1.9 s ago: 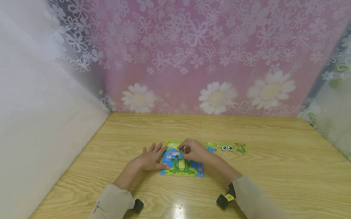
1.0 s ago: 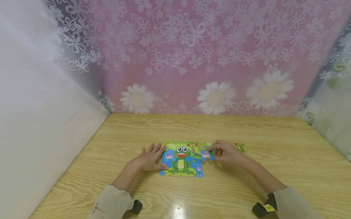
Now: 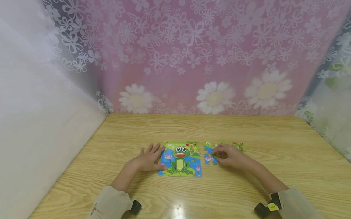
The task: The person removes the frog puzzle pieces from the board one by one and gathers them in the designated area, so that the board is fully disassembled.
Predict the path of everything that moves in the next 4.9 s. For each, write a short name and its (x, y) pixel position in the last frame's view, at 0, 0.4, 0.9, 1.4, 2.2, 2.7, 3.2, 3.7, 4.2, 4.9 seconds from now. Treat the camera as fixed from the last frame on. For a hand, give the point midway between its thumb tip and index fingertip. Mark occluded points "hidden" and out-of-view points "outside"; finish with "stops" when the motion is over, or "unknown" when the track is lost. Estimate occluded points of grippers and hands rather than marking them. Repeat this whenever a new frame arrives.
puzzle piece with frog's red mouth: (180, 158) (180, 158) (180, 158) (180, 158) (180, 157) (180, 156) (180, 155) (182, 154) (197, 153) (224, 154)
right hand: (217, 157) (218, 158) (218, 158) (213, 155) (183, 157) (183, 157) (183, 156) (186, 154) (201, 152) (228, 154)

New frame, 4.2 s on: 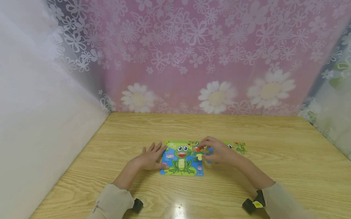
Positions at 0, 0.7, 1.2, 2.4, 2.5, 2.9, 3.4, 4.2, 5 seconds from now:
puzzle piece with frog's red mouth: (199, 152) (225, 154) (230, 158) stops
right hand: (203, 152) (230, 154) (234, 158) (234, 161) (234, 161) (230, 157) (205, 154) (196, 157) (198, 155)

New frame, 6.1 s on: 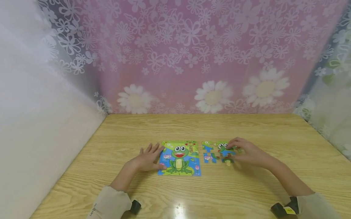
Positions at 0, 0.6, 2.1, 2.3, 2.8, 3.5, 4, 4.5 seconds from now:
blue and green pond puzzle piece: (230, 153) (242, 155) (243, 158) stops
right hand: (232, 153) (245, 157) (246, 160) (246, 160) (247, 160) (234, 154) (203, 153) (178, 159)

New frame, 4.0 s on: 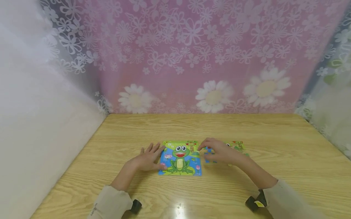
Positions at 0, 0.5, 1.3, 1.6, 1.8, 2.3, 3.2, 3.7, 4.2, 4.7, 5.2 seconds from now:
corner puzzle piece with lotus bud and lily pad: (166, 169) (166, 169) (166, 168) (166, 168) (166, 167) (166, 168) (166, 168) (166, 167) (166, 166) (168, 165) (187, 164)
right hand: (204, 153) (179, 159) (174, 164) (174, 163) (174, 163) (174, 163) (174, 162) (174, 161) (174, 162) (175, 162) (193, 160)

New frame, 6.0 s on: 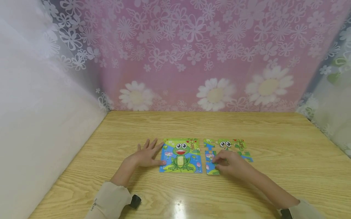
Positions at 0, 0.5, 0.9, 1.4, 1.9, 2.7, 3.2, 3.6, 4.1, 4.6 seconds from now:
puzzle piece with frog's belly and legs: (180, 166) (180, 166) (180, 166) (180, 166) (180, 166) (181, 164) (181, 164) (181, 163) (190, 161) (209, 162)
right hand: (218, 165) (219, 168) (219, 167) (213, 163) (191, 162) (187, 164) (188, 162) (188, 161) (198, 158) (217, 159)

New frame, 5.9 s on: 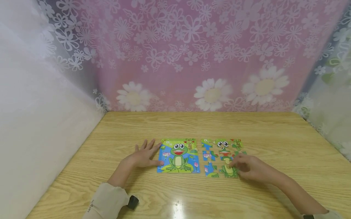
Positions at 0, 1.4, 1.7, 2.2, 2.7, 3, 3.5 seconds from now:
blue corner puzzle piece with lily pad edge: (193, 167) (193, 167) (193, 167) (192, 166) (192, 166) (196, 161) (217, 160)
right hand: (236, 170) (214, 161) (198, 162) (194, 163) (194, 163) (199, 160) (220, 159)

